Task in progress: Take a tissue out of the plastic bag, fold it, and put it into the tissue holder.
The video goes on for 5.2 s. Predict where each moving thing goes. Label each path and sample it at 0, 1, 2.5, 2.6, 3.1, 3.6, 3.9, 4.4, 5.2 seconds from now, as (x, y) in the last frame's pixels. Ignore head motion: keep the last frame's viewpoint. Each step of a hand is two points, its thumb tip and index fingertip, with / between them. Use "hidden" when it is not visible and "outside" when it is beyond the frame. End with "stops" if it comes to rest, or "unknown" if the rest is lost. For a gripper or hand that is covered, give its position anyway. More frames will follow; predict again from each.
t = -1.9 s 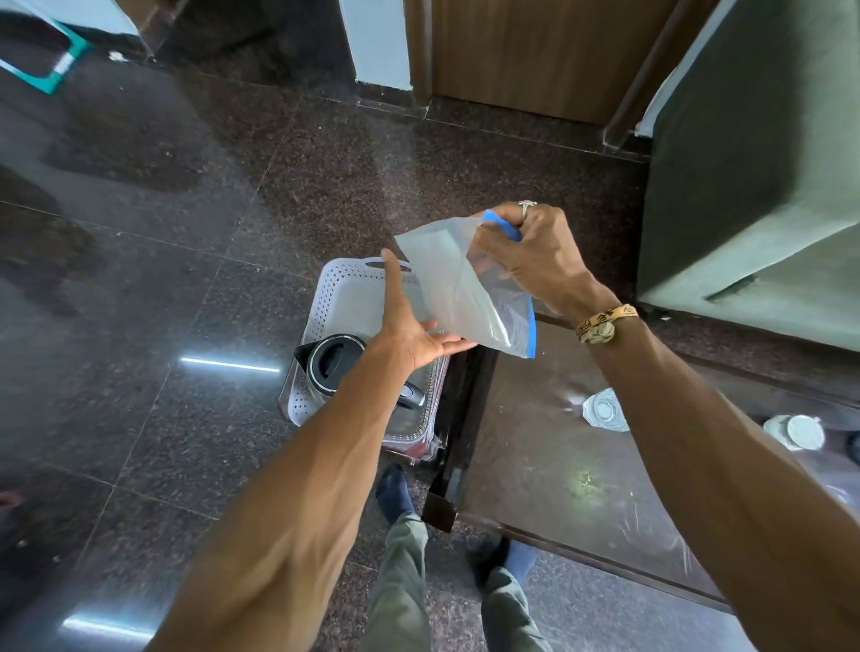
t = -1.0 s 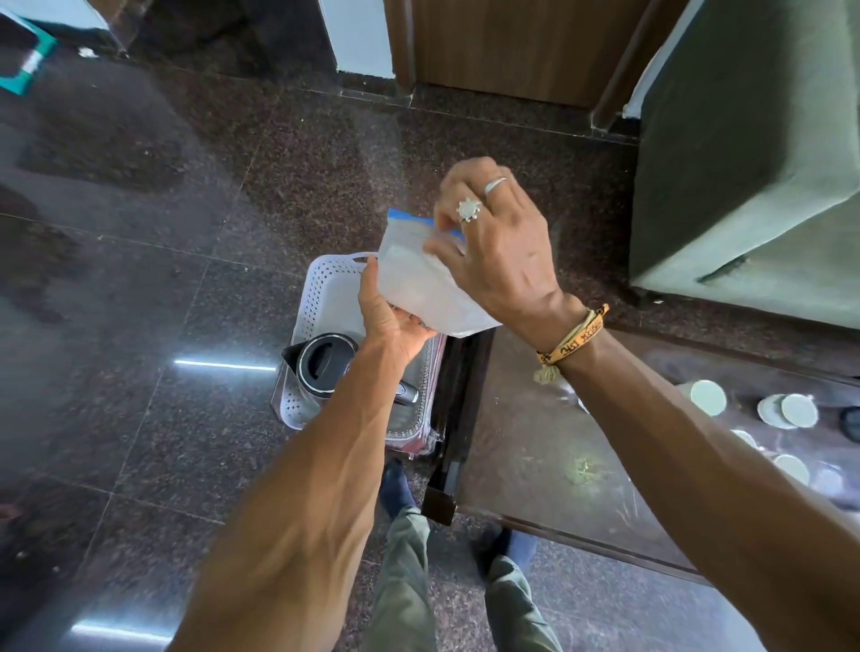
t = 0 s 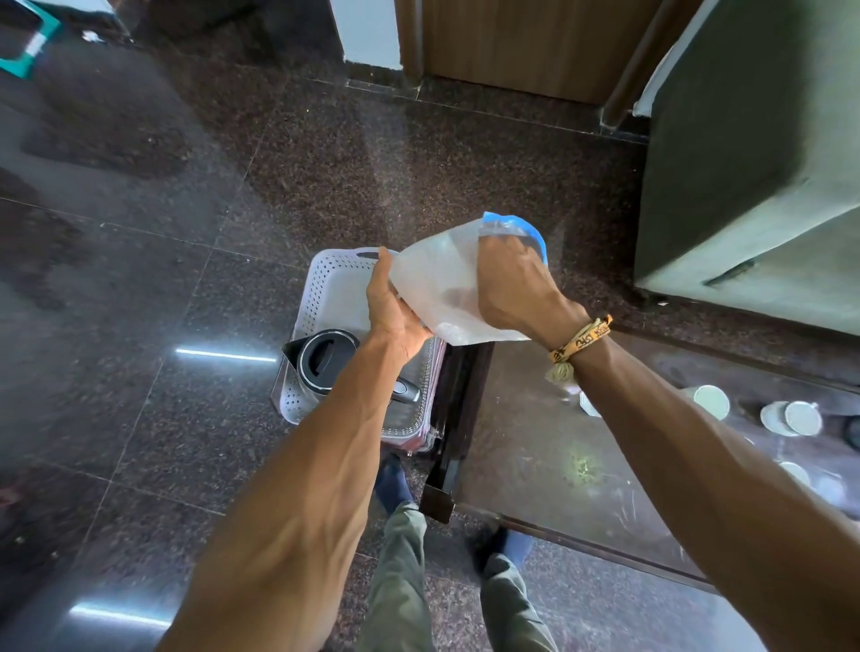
clear zip bag with blue seal: (460, 280) (447, 266) (372, 294) (377, 293) (379, 295) (379, 298) (378, 300) (379, 302) (396, 251)
stack of white tissues: (446, 282) (496, 259) (453, 299) (468, 295) (498, 281) (469, 300) (469, 300) (492, 297) (504, 307)
left hand: (391, 252)/(438, 259) (399, 257)/(399, 253) (335, 278)/(327, 282) (334, 278)/(326, 278) (363, 279)/(360, 249) (390, 333)/(405, 291) (396, 331)/(407, 302) (392, 295)/(414, 292) (408, 223)/(407, 181)
right hand: (474, 274)/(481, 257) (515, 262)/(505, 237) (465, 295)/(470, 286) (481, 290)/(486, 280) (501, 288)/(507, 276) (476, 305)/(480, 294) (475, 304)/(479, 292) (503, 300)/(502, 287) (489, 226)/(524, 263)

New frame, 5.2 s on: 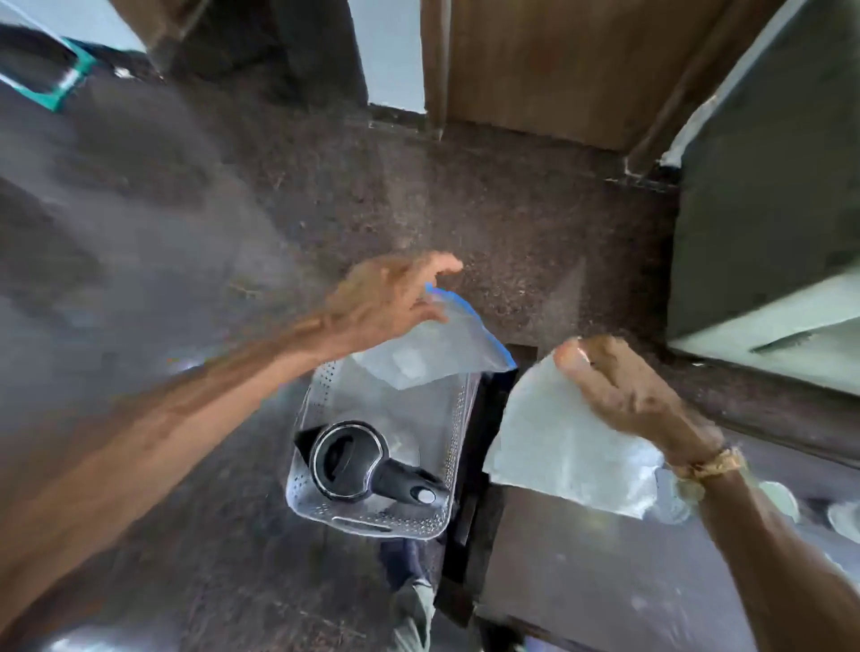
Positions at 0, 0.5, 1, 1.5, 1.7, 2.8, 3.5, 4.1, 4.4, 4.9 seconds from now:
clear zip bag with blue seal: (433, 343) (488, 389) (547, 397) (517, 393) (481, 391) (395, 373) (404, 373) (411, 394) stops
stack of white tissues: (571, 437) (659, 428) (729, 505) (700, 476) (653, 472) (471, 470) (479, 464) (473, 409) (488, 342) (652, 371)
left hand: (448, 311)/(449, 264) (559, 295)/(557, 290) (541, 283)/(532, 258) (504, 330)/(470, 318) (475, 319)/(454, 287) (338, 379)/(331, 364) (374, 407)/(369, 373) (418, 343)/(422, 365) (445, 339)/(448, 320) (651, 382)/(602, 338)
right hand: (555, 338)/(593, 378) (561, 317)/(572, 251) (665, 348)/(648, 352) (614, 337)/(626, 339) (582, 345)/(603, 352) (442, 414)/(449, 427) (439, 405)/(455, 409) (462, 326)/(486, 362) (531, 238)/(525, 284) (726, 373)/(653, 350)

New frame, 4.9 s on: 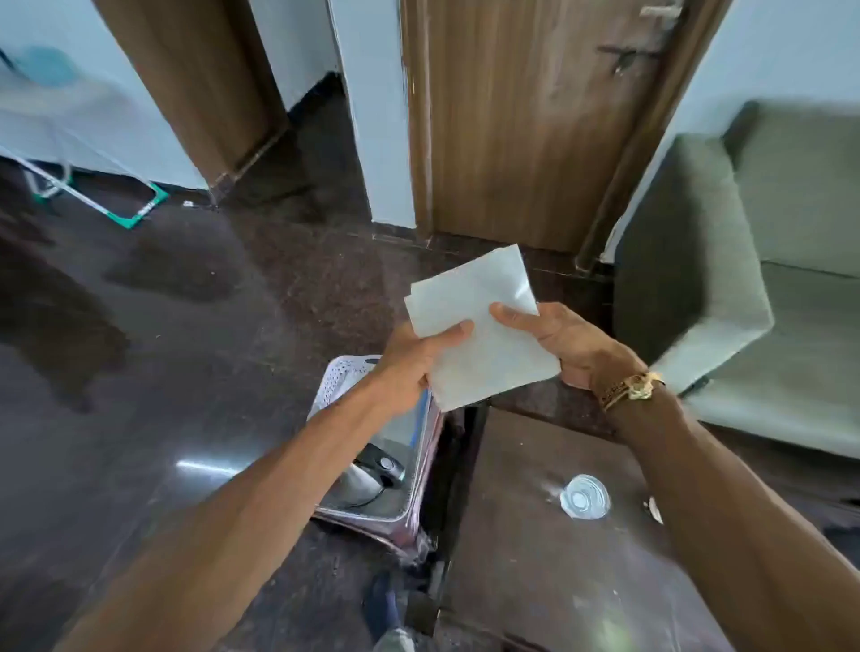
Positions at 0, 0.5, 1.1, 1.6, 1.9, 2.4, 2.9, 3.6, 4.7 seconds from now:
stack of white tissues: (480, 327) (598, 415) (633, 445) (679, 467) (777, 549) outside outside outside outside
left hand: (475, 328)/(466, 320) (570, 380)/(564, 374) (615, 395)/(596, 366) (664, 405)/(661, 382) (787, 482)/(770, 470) outside outside outside outside
right hand: (491, 313)/(487, 322) (636, 365)/(608, 373) (687, 376)/(658, 396) (755, 528)/(702, 503) (819, 518)/(787, 483) outside outside outside outside

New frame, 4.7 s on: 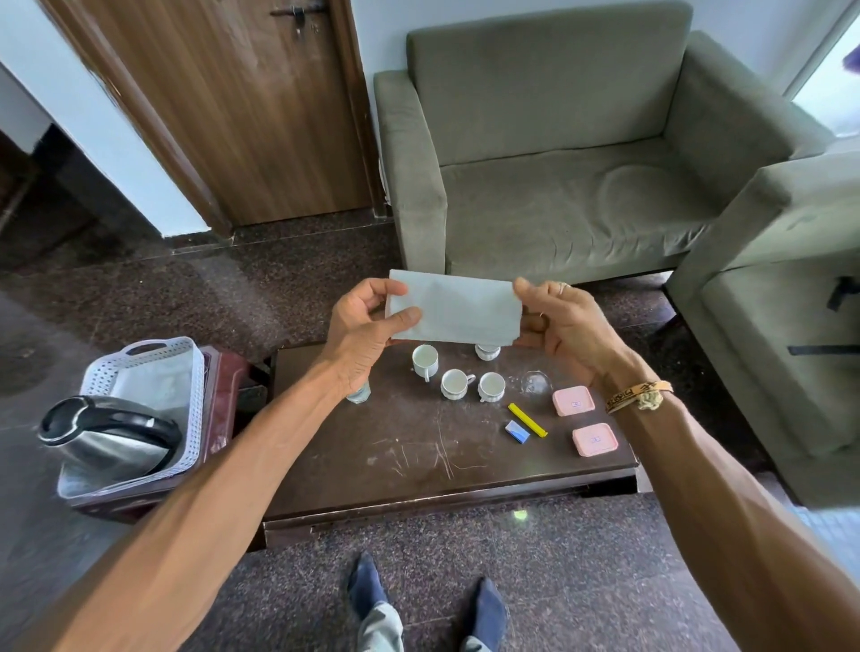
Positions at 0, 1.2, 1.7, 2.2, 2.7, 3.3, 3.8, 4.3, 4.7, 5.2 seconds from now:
stack of white tissues: (454, 308) (500, 290) (522, 281) (564, 239) (586, 226) (614, 240) (614, 283) (574, 279) (568, 294) (566, 296)
left hand: (421, 317)/(406, 292) (466, 289)/(457, 264) (487, 291)/(478, 267) (515, 246)/(511, 246) (552, 224)/(542, 240) (596, 259)/(606, 255) (591, 291)/(599, 296) (558, 283)/(574, 291) (549, 293)/(561, 298) (551, 291)/(556, 303)
right hand: (511, 286)/(528, 308) (535, 316)/(522, 307) (568, 303)/(551, 299) (560, 236)/(560, 239) (574, 229)/(575, 250) (603, 262)/(605, 268) (601, 296)/(594, 292) (566, 289)/(560, 293) (562, 305)/(554, 306) (556, 309)/(558, 307)

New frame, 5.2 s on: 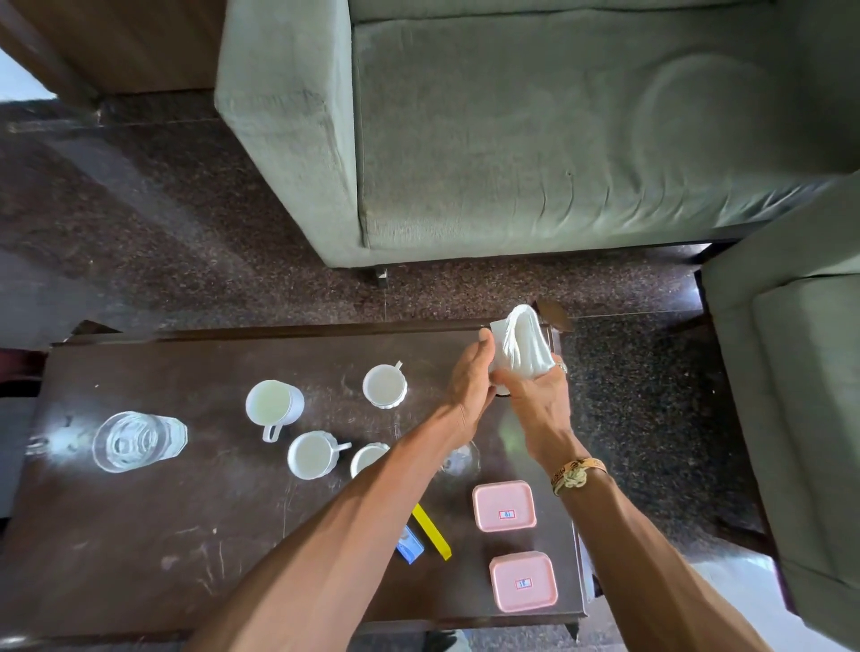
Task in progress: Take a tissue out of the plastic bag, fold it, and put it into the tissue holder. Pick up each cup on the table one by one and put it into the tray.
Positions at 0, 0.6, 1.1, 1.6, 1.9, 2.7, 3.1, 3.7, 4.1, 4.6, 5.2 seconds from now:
stack of white tissues: (520, 344) (512, 360) (511, 362) (512, 359) (504, 364) stops
left hand: (492, 331)/(505, 342) (523, 363)/(506, 342) (491, 360)/(483, 358) (500, 367)/(485, 368) (483, 352)/(474, 337) (468, 413)/(467, 352) (454, 433)/(456, 392) (315, 578)/(283, 498) outside outside outside
right hand: (492, 375)/(496, 370) (530, 379)/(516, 376) (526, 376)/(530, 394) (511, 370)/(524, 365) (551, 372)/(556, 358) (518, 414)/(556, 367) (522, 433)/(547, 390) (456, 552)/(501, 451) outside/(324, 596) outside outside

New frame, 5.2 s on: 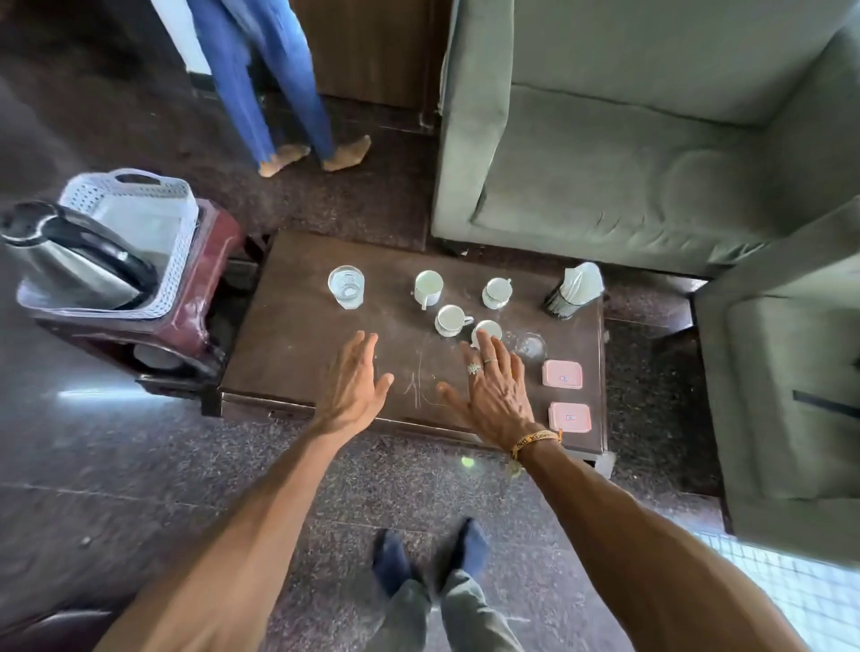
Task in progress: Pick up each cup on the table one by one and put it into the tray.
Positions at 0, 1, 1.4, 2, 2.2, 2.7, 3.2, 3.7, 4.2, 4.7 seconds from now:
white mug with pale green inside: (427, 286) (427, 286) (427, 286) (423, 289) (408, 279) (273, 198) (171, 218) (50, 139) (44, 189) (78, 218)
small white cup: (450, 320) (450, 320) (450, 320) (441, 316) (432, 299) (337, 195) (231, 195) (113, 132) (95, 176) (96, 200)
left hand: (389, 375)/(369, 334) (422, 313)/(406, 279) (429, 312)/(428, 269) (422, 305)/(423, 273) (408, 298)/(408, 261) (275, 221)/(267, 176) (179, 236)/(159, 197) (57, 161)/(32, 116) (36, 200)/(32, 169) (70, 226)/(68, 204)
right hand: (442, 384)/(468, 342) (442, 320)/(458, 295) (442, 337)/(446, 304) (443, 322)/(447, 297) (429, 311)/(440, 286) (327, 212)/(343, 172) (227, 212)/(227, 171) (107, 145)/(106, 108) (96, 181)/(92, 162) (96, 208)/(94, 193)

